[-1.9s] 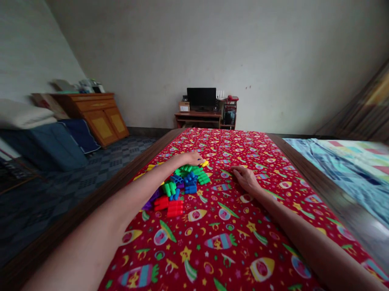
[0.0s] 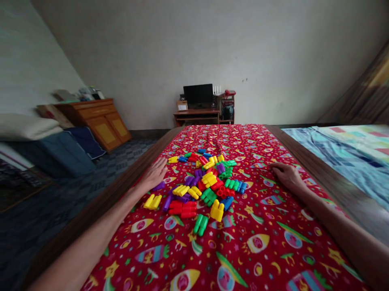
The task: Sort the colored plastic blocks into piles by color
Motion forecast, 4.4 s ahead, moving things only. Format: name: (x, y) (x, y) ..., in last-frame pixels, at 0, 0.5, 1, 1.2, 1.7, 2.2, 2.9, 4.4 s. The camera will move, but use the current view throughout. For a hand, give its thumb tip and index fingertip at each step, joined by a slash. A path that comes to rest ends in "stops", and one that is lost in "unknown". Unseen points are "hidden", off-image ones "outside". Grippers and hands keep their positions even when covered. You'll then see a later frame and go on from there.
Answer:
pile of mixed colored blocks: (202, 186) (202, 186) (209, 177) (216, 168) (226, 176) (227, 176) (234, 176) (219, 177)
left hand: (167, 165)/(167, 159) (158, 171)/(160, 164) (157, 172)/(160, 164) (157, 170)/(160, 164) (199, 164)/(202, 156) (196, 146)/(197, 153) (247, 234)/(260, 222) (197, 204)/(195, 171)
right hand: (273, 169)/(267, 168) (253, 175)/(246, 166) (178, 199)/(180, 193) (213, 187)/(212, 183) (258, 157)/(251, 163) (259, 156)/(250, 161) (258, 157)/(250, 162) (250, 167)/(245, 161)

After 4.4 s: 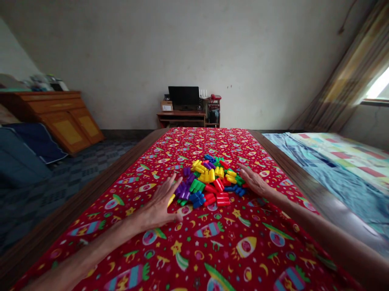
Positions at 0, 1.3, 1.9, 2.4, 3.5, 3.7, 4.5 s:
pile of mixed colored blocks: (208, 182) (209, 198) (214, 201) (208, 197) stops
blue plastic block: hidden hidden hidden (211, 168) (259, 144) (256, 149) (258, 148)
blue plastic block: hidden hidden hidden hidden (207, 167) (207, 167) (231, 145)
left hand: (185, 212)/(182, 176) (208, 149)/(210, 150) (211, 186)/(216, 175) (206, 192)/(214, 184) (181, 170)/(185, 171) stops
right hand: (238, 170)/(233, 164) (223, 149)/(218, 160) (216, 156)/(205, 162) (211, 168)/(206, 168) (255, 146)/(252, 147) (258, 151)/(253, 149) (232, 149)/(230, 149)

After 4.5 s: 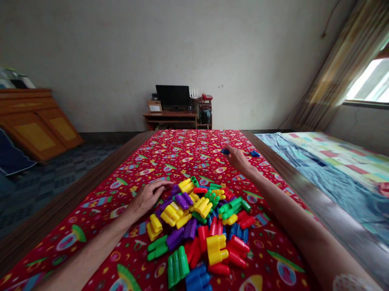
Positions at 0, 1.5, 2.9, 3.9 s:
blue plastic block: (226, 151) (251, 155) stops
blue plastic block: hidden (206, 184) (255, 160) (255, 160)
green plastic block: (194, 182) (194, 182) (217, 164) (219, 160)
green plastic block: (215, 187) (215, 187) (215, 187) (220, 159)
right hand: (227, 155)/(224, 154) (210, 187)/(205, 183) (219, 167)/(218, 166) (223, 161)/(221, 163)

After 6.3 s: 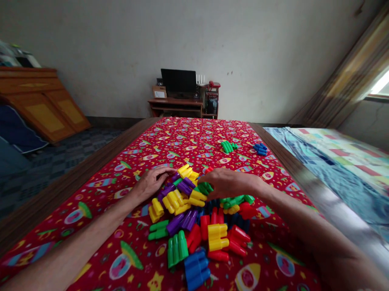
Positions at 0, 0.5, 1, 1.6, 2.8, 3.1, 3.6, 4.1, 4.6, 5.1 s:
pile of mixed colored blocks: (198, 213) (198, 213) (198, 213) (198, 213) (198, 179) (195, 183) (180, 176) (181, 183) stops
green plastic block: (205, 188) (234, 148) (235, 149) hidden hidden hidden hidden hidden hidden hidden
green plastic block: (227, 200) (227, 200) (227, 200) (222, 167) (232, 151) (231, 152) hidden hidden hidden hidden
left hand: (169, 173)/(175, 174) (169, 173)/(176, 174) (170, 173)/(175, 174) (168, 174)/(176, 174) (213, 208)/(220, 203) (266, 237)/(270, 229) (224, 181)/(224, 178) (164, 154)/(170, 151) (163, 154)/(171, 156) (166, 159)/(170, 160)
right hand: (207, 200)/(198, 187) (235, 154)/(235, 146) (226, 188)/(222, 189) (220, 159)/(219, 160) (238, 153)/(234, 154) (237, 151)/(235, 153) (236, 148)/(235, 149) (225, 168)/(229, 175) (213, 175)/(212, 173) (235, 151)/(232, 147)

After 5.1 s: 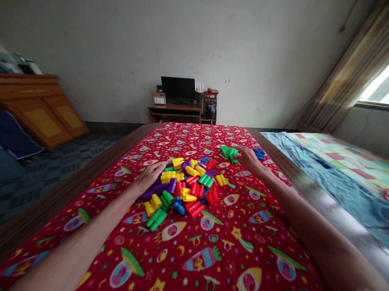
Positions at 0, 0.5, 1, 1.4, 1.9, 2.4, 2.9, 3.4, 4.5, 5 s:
green plastic block: (206, 181) (209, 173) (238, 152) hidden hidden hidden hidden hidden hidden hidden
blue plastic block: hidden (205, 160) (205, 160) (205, 160) (205, 160) (216, 149) (186, 159) (252, 142) (257, 154) hidden
red plastic block: hidden hidden (210, 165) (210, 165) (210, 165) (217, 157) (189, 171) (185, 168) (179, 174) (179, 174)
blue plastic block: hidden hidden hidden hidden hidden hidden hidden hidden (196, 179) (223, 146)
left hand: (167, 164)/(171, 165) (167, 165)/(171, 166) (167, 165)/(170, 166) (168, 164)/(171, 166) (168, 165)/(171, 164) (168, 166)/(172, 164) (181, 166)/(183, 161) (180, 166)/(182, 163) (156, 162)/(163, 164) (157, 163)/(163, 165)
right hand: (234, 155)/(231, 152) (209, 179)/(201, 170) (243, 153)/(238, 154) (227, 155)/(222, 156) (208, 161)/(202, 157) (214, 148)/(212, 147) (189, 159)/(186, 158) (252, 138)/(251, 138) (197, 183)/(194, 176) (222, 150)/(226, 155)

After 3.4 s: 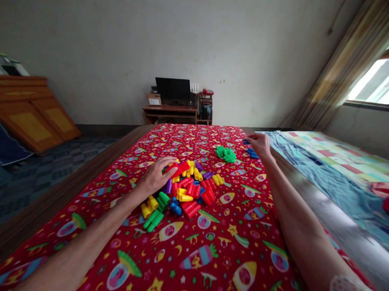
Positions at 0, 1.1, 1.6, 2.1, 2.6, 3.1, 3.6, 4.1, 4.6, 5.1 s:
blue plastic block: (246, 141) (251, 153) hidden hidden hidden hidden hidden hidden hidden hidden
red plastic block: (181, 169) (174, 174) stops
blue plastic block: hidden (193, 180) (218, 146) (251, 153) (251, 153) (251, 153) hidden hidden hidden hidden
blue plastic block: hidden hidden hidden (184, 179) (183, 180) (182, 184) (220, 145) (249, 152) stops
left hand: (177, 167)/(178, 164) (152, 164)/(159, 166) (153, 164)/(159, 167) stops
right hand: (246, 138)/(246, 138) (194, 183)/(190, 177) (218, 150)/(221, 155) unknown

